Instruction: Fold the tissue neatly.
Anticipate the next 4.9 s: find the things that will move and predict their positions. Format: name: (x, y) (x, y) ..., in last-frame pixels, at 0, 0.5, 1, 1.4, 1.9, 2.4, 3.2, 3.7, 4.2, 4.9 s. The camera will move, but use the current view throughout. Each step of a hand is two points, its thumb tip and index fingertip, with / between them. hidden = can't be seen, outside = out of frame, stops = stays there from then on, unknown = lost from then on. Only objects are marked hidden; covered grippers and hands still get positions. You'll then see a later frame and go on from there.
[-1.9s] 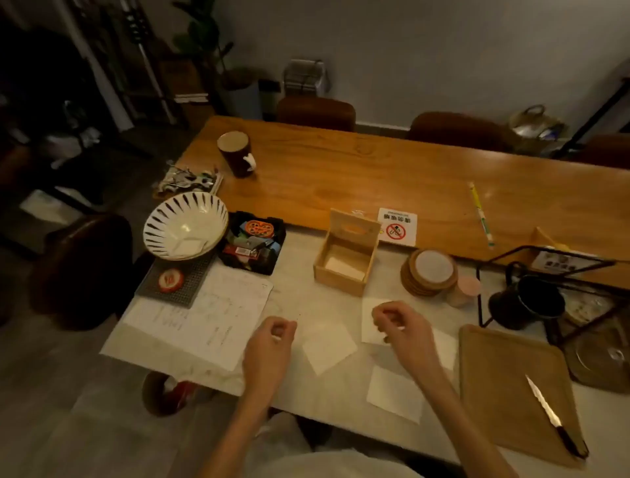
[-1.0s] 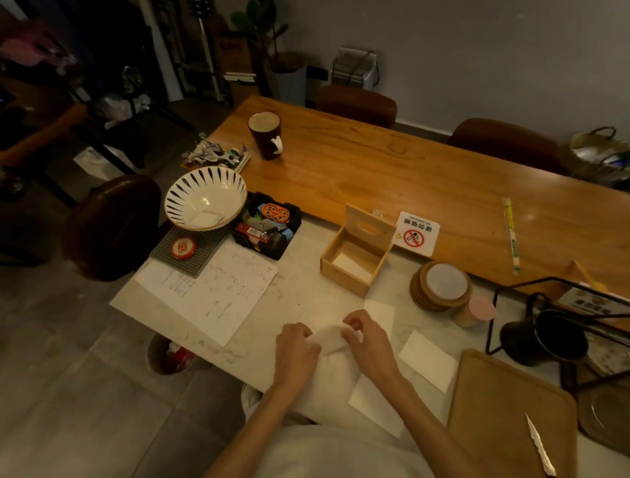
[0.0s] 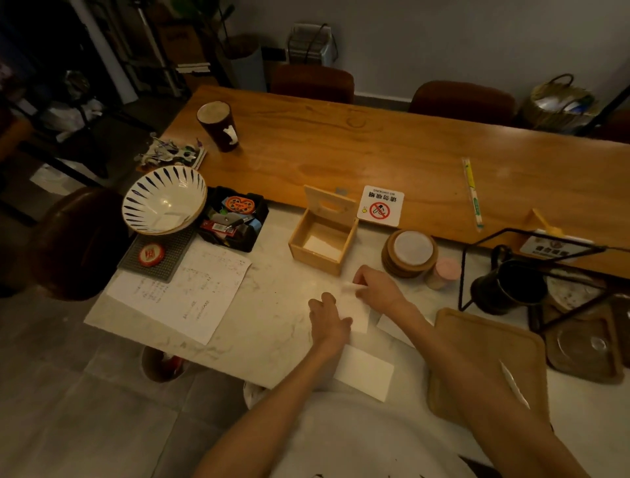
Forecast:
white folded tissue: (352, 307) (368, 332) (366, 373) (363, 374) (404, 329) (400, 330) (381, 322) (380, 321) (379, 319) (378, 326)
left hand: (348, 318)/(334, 303) (357, 318)/(360, 310) (352, 363)/(349, 349) (346, 364)/(344, 347) (386, 313)/(389, 302) (392, 323)/(395, 303) (365, 321)/(372, 310) (363, 318)/(370, 297) (361, 317)/(371, 307) (372, 322)/(376, 318)
right hand: (359, 290)/(356, 282) (385, 338)/(387, 335) (382, 378)/(395, 371) (377, 383)/(387, 368) (420, 332)/(425, 320) (418, 334)/(422, 317) (397, 331)/(407, 309) (387, 329)/(401, 305) (390, 328)/(392, 316) (387, 329)/(381, 311)

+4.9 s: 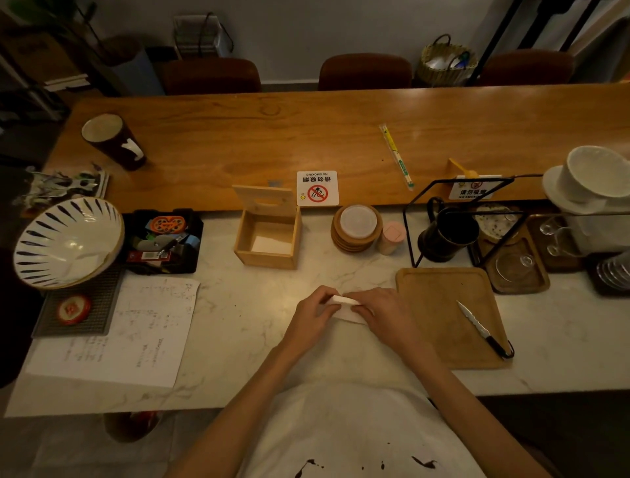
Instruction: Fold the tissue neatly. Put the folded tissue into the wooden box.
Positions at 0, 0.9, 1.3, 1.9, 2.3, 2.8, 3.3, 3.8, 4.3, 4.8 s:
white folded tissue: (345, 306) (298, 278) (268, 275) (247, 287) (248, 287) (249, 287) (249, 288) (245, 286) (262, 286) (263, 288)
wooden tissue box with hinged lid: (269, 237) (262, 275) (261, 279) (263, 279) (263, 277) (263, 278) (262, 279) (255, 279) (264, 279) (264, 280)
left hand: (339, 305)/(342, 299) (231, 272)/(240, 258) (227, 283)/(229, 267) (227, 283)/(230, 265) (227, 282)/(229, 265) (227, 284)/(228, 266) (227, 285)/(229, 267) (228, 286)/(231, 263) (240, 287)/(241, 280) (238, 289)/(240, 284)
right hand: (355, 306)/(344, 291) (300, 280)/(295, 272) (281, 274)/(277, 262) (254, 278)/(255, 280) (255, 279)/(250, 277) (261, 280)/(251, 269) (258, 280)/(249, 272) (265, 270)/(256, 267) (284, 280)/(287, 277) (279, 282)/(288, 278)

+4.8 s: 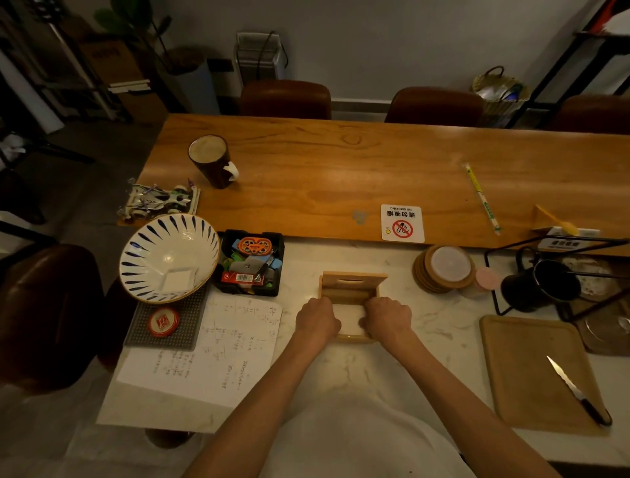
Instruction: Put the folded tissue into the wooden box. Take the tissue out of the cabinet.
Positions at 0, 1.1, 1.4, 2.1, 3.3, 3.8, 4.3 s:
white folded tissue: (349, 320) (347, 321) (347, 321) hidden (331, 317) (340, 312) (340, 312)
left hand: (326, 319)/(324, 313) (303, 268)/(316, 286) (334, 270)/(329, 294) (324, 316)/(331, 288) (324, 328)/(318, 287) (303, 355)/(301, 340) (310, 477)/(303, 457)
right hand: (364, 316)/(371, 311) (415, 281)/(387, 302) (386, 264)/(381, 307) (381, 318)/(377, 283) (340, 313)/(334, 305) (359, 326)/(351, 305) (388, 443)/(405, 404)

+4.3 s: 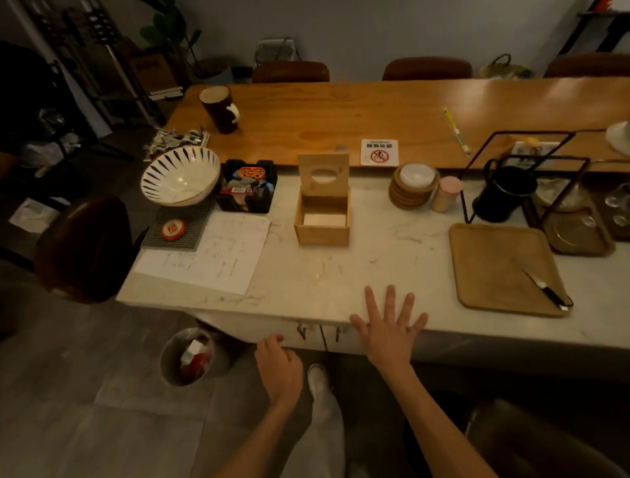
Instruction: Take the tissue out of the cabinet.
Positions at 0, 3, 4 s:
thick stack of white tissues: hidden (213, 360) (359, 395)
white cabinet door: (264, 331) (145, 391) (247, 340)
left hand: (288, 354)/(283, 339) (148, 385)/(144, 383) (290, 378)/(268, 358)
right hand: (354, 318)/(372, 289) (214, 370)/(216, 364) (361, 405)/(365, 392)

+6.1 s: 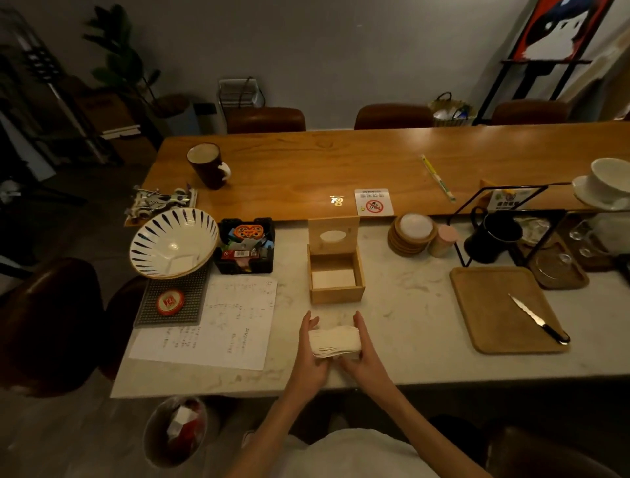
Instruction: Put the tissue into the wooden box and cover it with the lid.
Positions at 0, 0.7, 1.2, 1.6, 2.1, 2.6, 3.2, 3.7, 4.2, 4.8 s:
thick stack of white tissues: (335, 341) (346, 345) (346, 343) (377, 323) (331, 265) (333, 276) (333, 277) (330, 278) (337, 276) (336, 279)
left hand: (338, 355)/(311, 313) (327, 342)/(325, 328) (342, 349)/(345, 334) (313, 301)/(314, 290) (310, 282)/(309, 267) (307, 284)/(307, 267) (309, 284)/(308, 267) (310, 288)/(300, 262) (318, 272)/(322, 267) (321, 280)/(319, 277)
right hand: (333, 354)/(359, 315) (361, 336)/(359, 324) (349, 348)/(340, 324) (380, 320)/(374, 311) (326, 263)/(321, 246) (327, 279)/(327, 277) (327, 278)/(331, 279) (336, 279)/(318, 266) (352, 273)/(355, 269) (341, 278)/(352, 274)

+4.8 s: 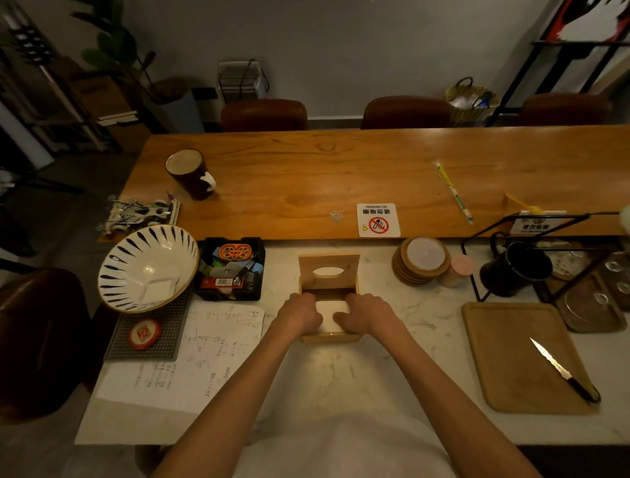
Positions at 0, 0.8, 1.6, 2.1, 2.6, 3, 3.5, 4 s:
left hand: (313, 315)/(312, 308) (306, 325)/(310, 309) (297, 305)/(308, 287) (307, 312)/(302, 295) (318, 310)/(302, 290) (285, 267)/(303, 270) (321, 321)/(300, 274) (320, 324)/(302, 280)
right hand: (336, 315)/(349, 307) (339, 329)/(351, 305) (350, 298)/(345, 280) (366, 303)/(368, 294) (342, 318)/(362, 278) (397, 265)/(362, 276) (355, 317)/(376, 265) (353, 310)/(360, 267)

